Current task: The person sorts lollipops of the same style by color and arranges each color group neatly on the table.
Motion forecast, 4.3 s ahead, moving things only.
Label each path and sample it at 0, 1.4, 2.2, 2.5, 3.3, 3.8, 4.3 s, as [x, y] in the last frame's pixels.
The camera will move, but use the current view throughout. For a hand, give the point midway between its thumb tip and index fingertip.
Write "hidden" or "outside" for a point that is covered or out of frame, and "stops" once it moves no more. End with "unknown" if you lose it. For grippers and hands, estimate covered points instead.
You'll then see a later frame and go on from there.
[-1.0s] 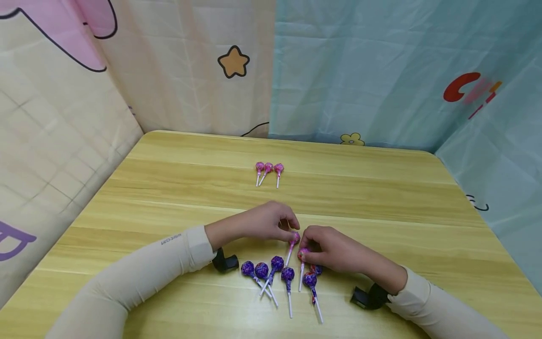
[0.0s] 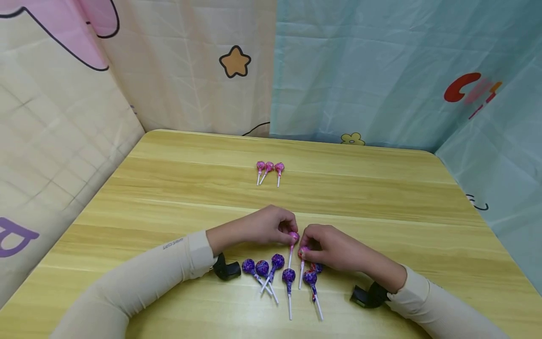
pink lollipop: [303, 258] [307, 237] [306, 203] [302, 197] [292, 178] [291, 172] [290, 173]
right hand: [299, 255] [303, 232] [302, 199] [299, 192] [290, 172] [289, 166] [287, 166]

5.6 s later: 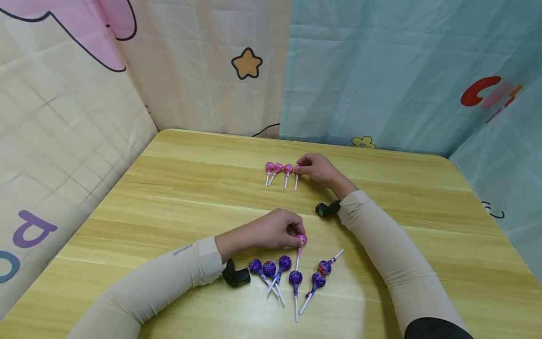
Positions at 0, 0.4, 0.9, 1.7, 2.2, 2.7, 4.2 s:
right hand: [295, 167] [297, 166] [300, 168] [296, 168] [297, 167] [295, 167] [313, 204]

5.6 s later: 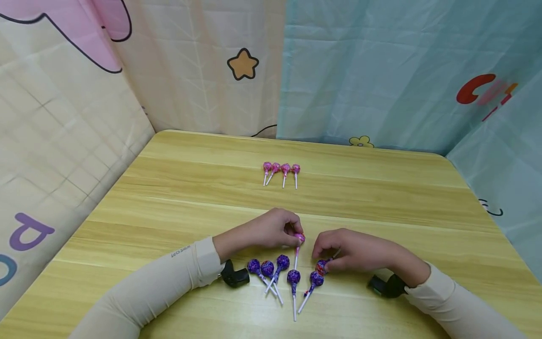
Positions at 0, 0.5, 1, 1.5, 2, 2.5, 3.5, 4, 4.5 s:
pink lollipop: [299, 244] [299, 244] [299, 244] [300, 244] [299, 244] [299, 244] [299, 239] [303, 204] hidden
left hand: [299, 244] [299, 244] [299, 244] [299, 244] [299, 244] [299, 244] [299, 237] [304, 201] unknown

